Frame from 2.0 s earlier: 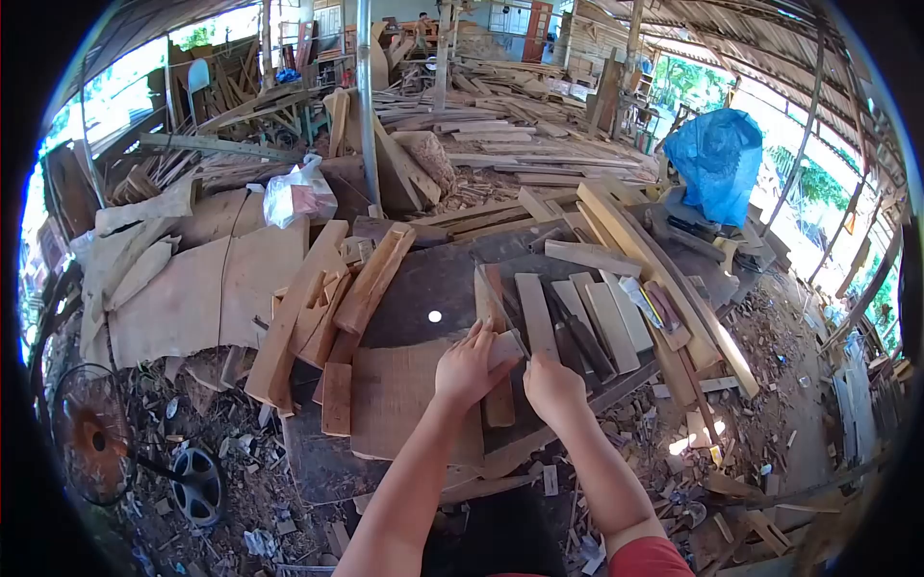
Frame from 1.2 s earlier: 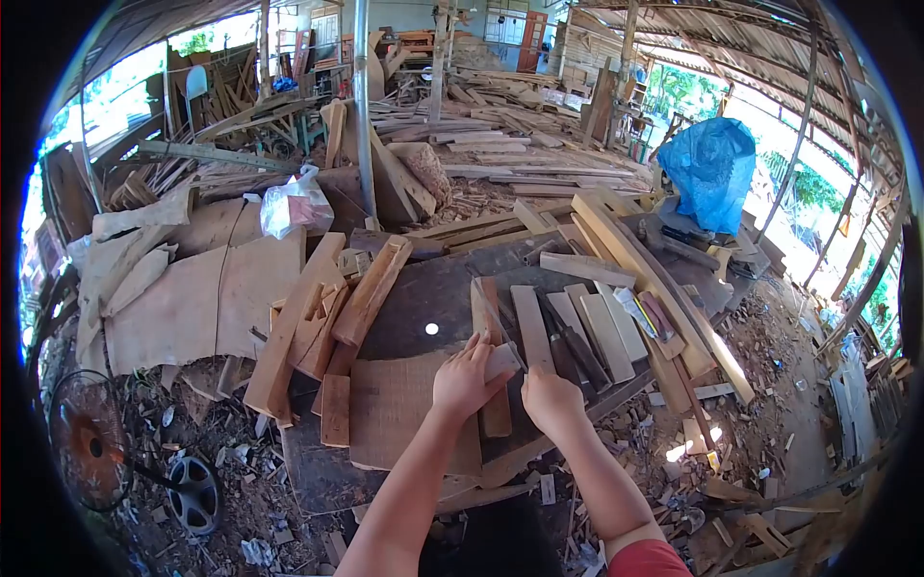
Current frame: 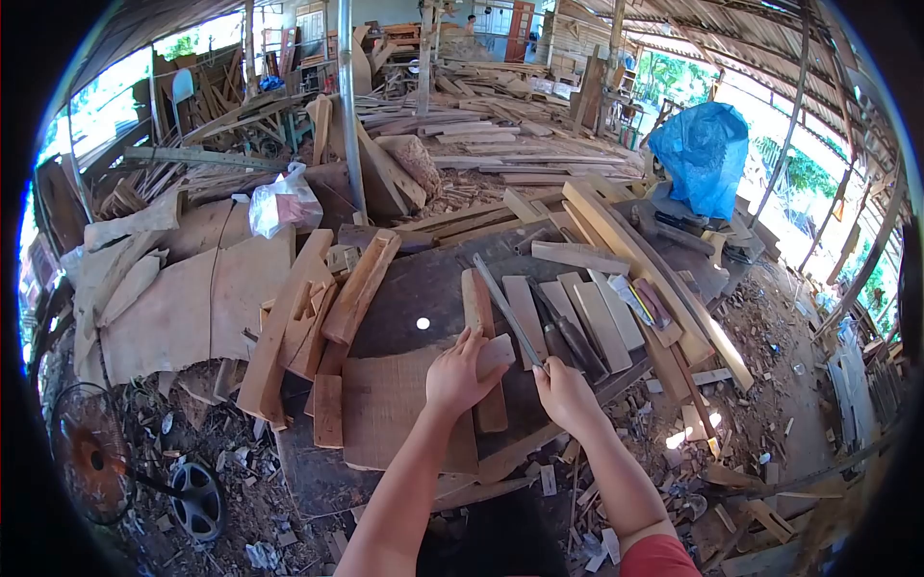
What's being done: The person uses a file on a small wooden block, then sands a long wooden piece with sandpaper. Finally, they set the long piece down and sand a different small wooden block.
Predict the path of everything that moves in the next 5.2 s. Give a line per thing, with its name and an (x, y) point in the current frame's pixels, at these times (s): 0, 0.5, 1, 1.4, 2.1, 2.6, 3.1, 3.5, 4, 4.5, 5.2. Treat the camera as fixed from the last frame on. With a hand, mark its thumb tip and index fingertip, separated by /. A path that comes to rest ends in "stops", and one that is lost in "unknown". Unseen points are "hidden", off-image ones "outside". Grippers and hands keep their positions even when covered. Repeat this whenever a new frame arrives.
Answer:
small pale wooden block: (491, 355) (490, 357) (491, 355) (489, 383) (494, 393) (495, 365) stops
long metal file: (508, 313) (488, 312) (504, 302) (513, 298) (531, 315) (499, 308) (491, 316) (487, 317) (487, 323) (489, 326) (504, 348)
left hand: (503, 368)/(484, 340) (501, 369)/(483, 341) (506, 371)/(487, 339) (504, 392)/(510, 373) (508, 408)/(511, 392) (509, 382)/(488, 346) stops
right hand: (539, 370)/(549, 374) (524, 361)/(532, 365) (534, 358)/(541, 361) (542, 371)/(548, 370) (551, 393)/(556, 391) (530, 372)/(536, 372) (524, 368)/(533, 373) (520, 372)/(530, 376) (527, 376)/(535, 380) (524, 383)/(534, 384) (539, 409)/(551, 410)

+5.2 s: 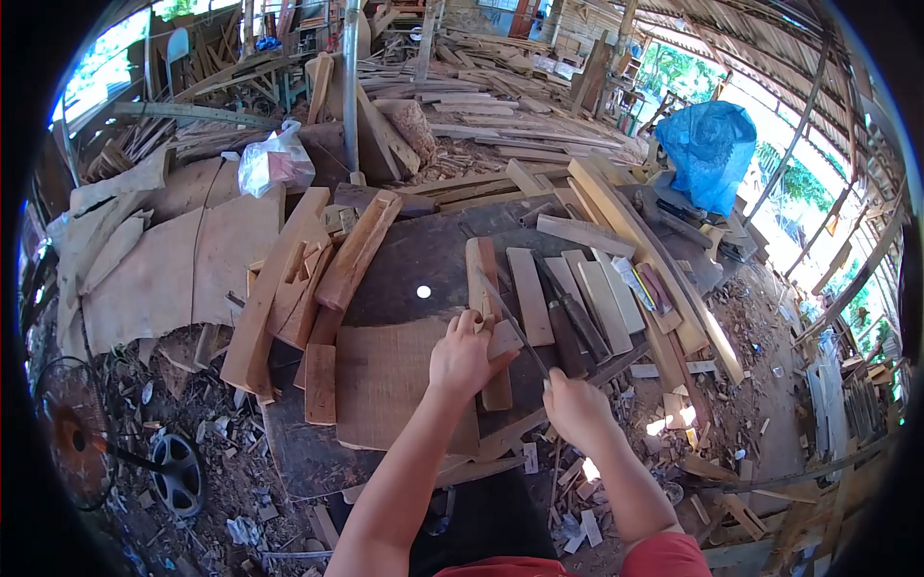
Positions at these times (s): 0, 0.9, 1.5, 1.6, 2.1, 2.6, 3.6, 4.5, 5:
long metal file: (514, 323) (516, 325) (500, 306) (515, 330) (504, 307) (535, 360) (498, 302) (508, 319) (501, 307)
right hand: (547, 389)/(558, 390) (550, 388)/(558, 390) (529, 362)/(538, 361) (545, 390)/(554, 389) (534, 367)/(543, 366) (567, 418)/(575, 415) (535, 361)/(543, 362) (544, 381)/(552, 380) (533, 360)/(542, 363)

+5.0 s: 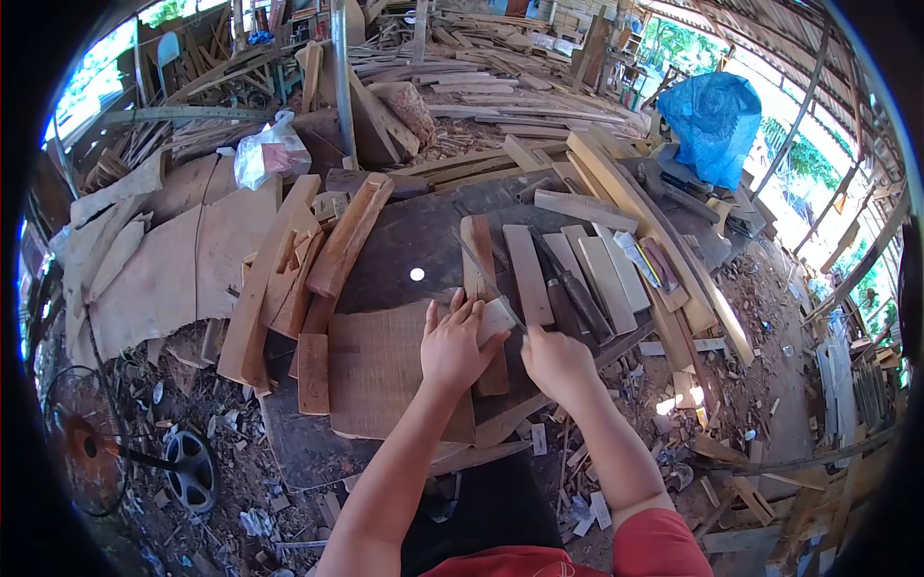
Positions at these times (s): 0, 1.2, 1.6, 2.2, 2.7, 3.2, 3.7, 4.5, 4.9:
long metal file: (494, 287) (485, 266) (483, 265) (482, 262) (482, 261) (489, 278) (524, 329) (529, 336) (494, 287)
right hand: (529, 343)/(539, 346) (528, 333)/(539, 337) (522, 334)/(532, 336) (522, 334)/(531, 336) (521, 330)/(531, 335) (529, 346)/(537, 348) (558, 394)/(569, 393) (560, 400)/(570, 398) (533, 357)/(541, 355)

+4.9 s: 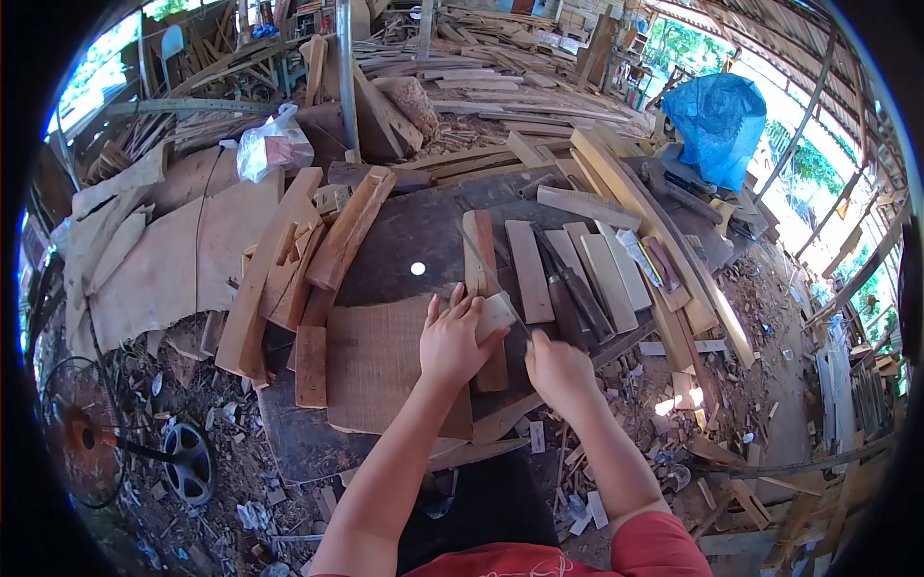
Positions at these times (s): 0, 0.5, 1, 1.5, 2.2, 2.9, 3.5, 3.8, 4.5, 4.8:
long metal file: (495, 283) (533, 341) (496, 287) (535, 340) (494, 279) (539, 350) (530, 333) (538, 339) (540, 352) (510, 307)
right hand: (532, 353)/(541, 352) (574, 413)/(582, 413) (539, 350)/(549, 352) (574, 406)/(579, 405) (534, 350)/(544, 350) (579, 425)/(590, 424) (558, 392)/(567, 391) (574, 400)/(583, 400) (577, 417)/(585, 416) (546, 373)/(556, 373)

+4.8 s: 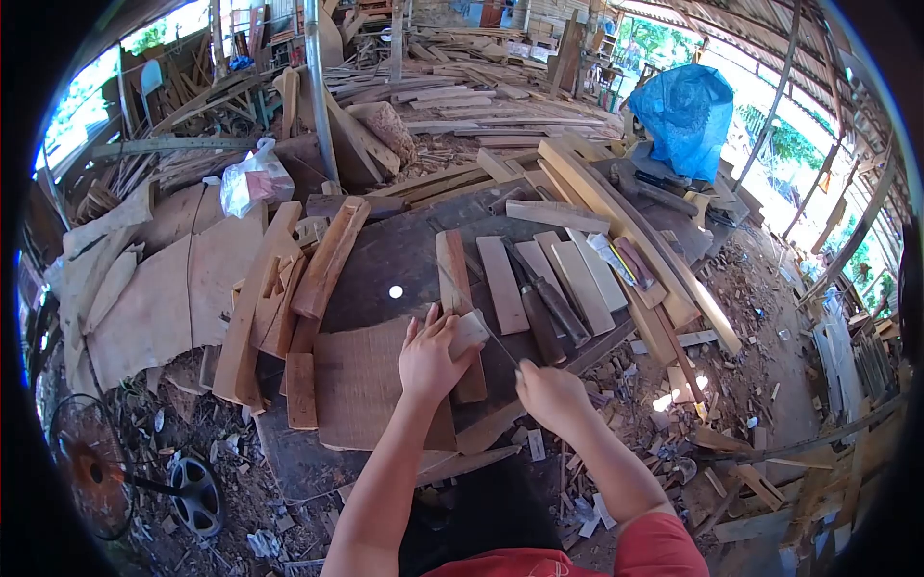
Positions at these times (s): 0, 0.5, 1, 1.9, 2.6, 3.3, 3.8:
small pale wooden block: (465, 333) (464, 332) (467, 331) (478, 346) (474, 350) (470, 341) (389, 290)
long metal file: (481, 320) (519, 370) (561, 392) (570, 380) (558, 374) (549, 366) (578, 351)
left hand: (476, 346)/(455, 319) (476, 345)/(450, 317) (480, 346)/(452, 310) (474, 338)/(468, 323) (474, 370)/(458, 332) (468, 368)/(455, 328) (392, 309)/(382, 277)
right hand: (521, 379)/(531, 379) (559, 437)/(568, 434) (584, 462)/(592, 460) (591, 454)/(593, 448) (577, 450)/(580, 444) (572, 439)/(577, 435) (600, 423)/(604, 406)

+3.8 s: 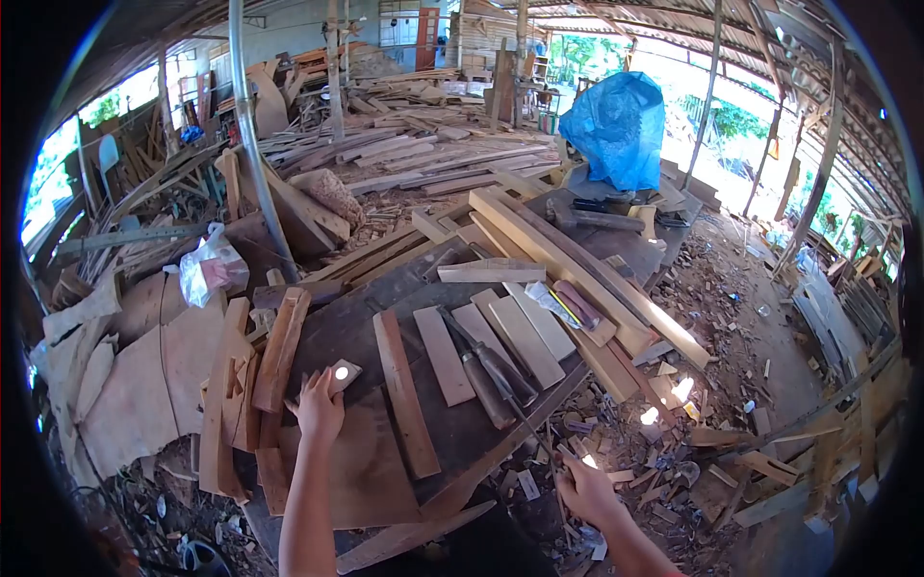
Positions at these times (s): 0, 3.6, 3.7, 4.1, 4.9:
long metal file: (521, 414) (487, 358) stops
long wooden plank: (608, 276) (587, 174) (531, 167) (252, 505) outside
reddish sandpaper block: (577, 303) (657, 310) (631, 310) (425, 433) (322, 475)
left hand: (341, 397)/(327, 368) outside/(351, 570) (304, 561)/(310, 531) (137, 557)/(138, 492) unknown
right hand: (560, 475)/(563, 458) (674, 314)/(690, 288) (652, 321)/(671, 286) (462, 484)/(434, 440) (326, 497)/(334, 446)

